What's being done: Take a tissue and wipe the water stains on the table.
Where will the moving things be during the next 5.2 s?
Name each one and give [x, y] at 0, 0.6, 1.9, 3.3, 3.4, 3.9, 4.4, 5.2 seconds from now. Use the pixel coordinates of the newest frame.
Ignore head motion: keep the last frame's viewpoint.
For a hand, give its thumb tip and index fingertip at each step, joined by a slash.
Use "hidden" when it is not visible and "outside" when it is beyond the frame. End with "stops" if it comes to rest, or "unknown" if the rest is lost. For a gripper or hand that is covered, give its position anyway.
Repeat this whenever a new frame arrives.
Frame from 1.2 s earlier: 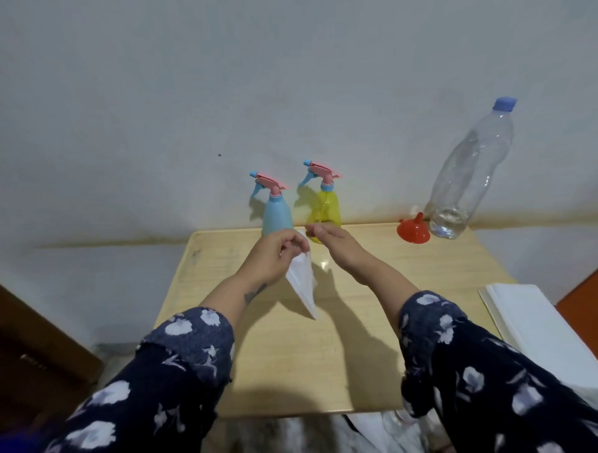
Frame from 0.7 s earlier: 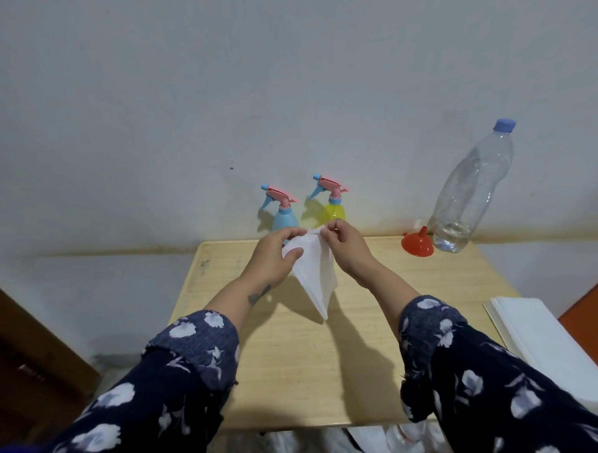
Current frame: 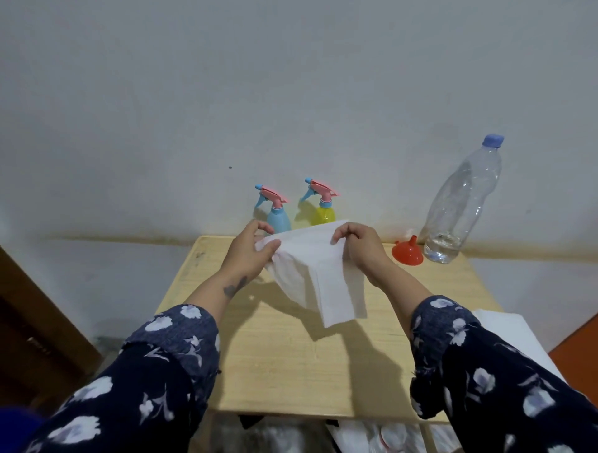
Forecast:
white paper tissue: [316, 269] [282, 297] [271, 300] [267, 345] [270, 350] [266, 368] [273, 391] [337, 275]
left hand: [277, 239]/[273, 233] [264, 287]/[260, 262] [254, 298]/[257, 278] [248, 373]/[257, 338] [248, 377]/[257, 343] [244, 397]/[251, 358] [239, 426]/[248, 380] [315, 280]/[317, 264]
right hand: [357, 241]/[333, 240] [305, 291]/[303, 271] [290, 297]/[289, 280] [297, 351]/[289, 332] [298, 357]/[291, 337] [297, 380]/[285, 356] [308, 409]/[301, 376] [364, 288]/[358, 271]

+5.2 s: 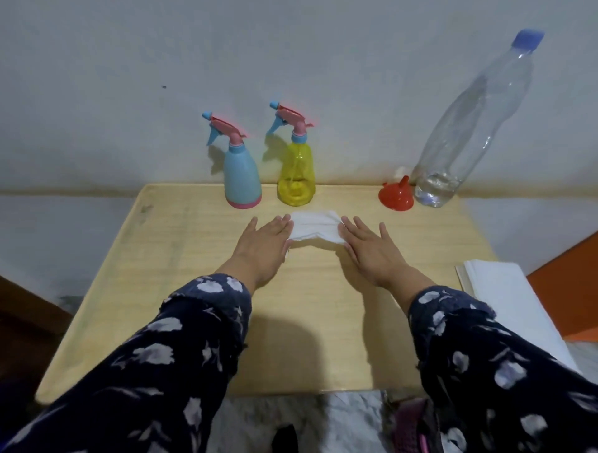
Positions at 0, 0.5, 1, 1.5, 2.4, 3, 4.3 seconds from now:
white paper tissue: [315, 228] [318, 213] [323, 257] [345, 332] [388, 257] [376, 222] outside
left hand: [288, 237]/[291, 216] [295, 225]/[298, 209] [296, 270]/[297, 245] [313, 348]/[311, 315] [357, 268]/[356, 242] [352, 232]/[353, 214] outside
right hand: [346, 242]/[340, 222] [344, 225]/[340, 208] [358, 269]/[348, 248] [403, 357]/[371, 314] [437, 276]/[412, 247] [408, 236]/[402, 218] outside

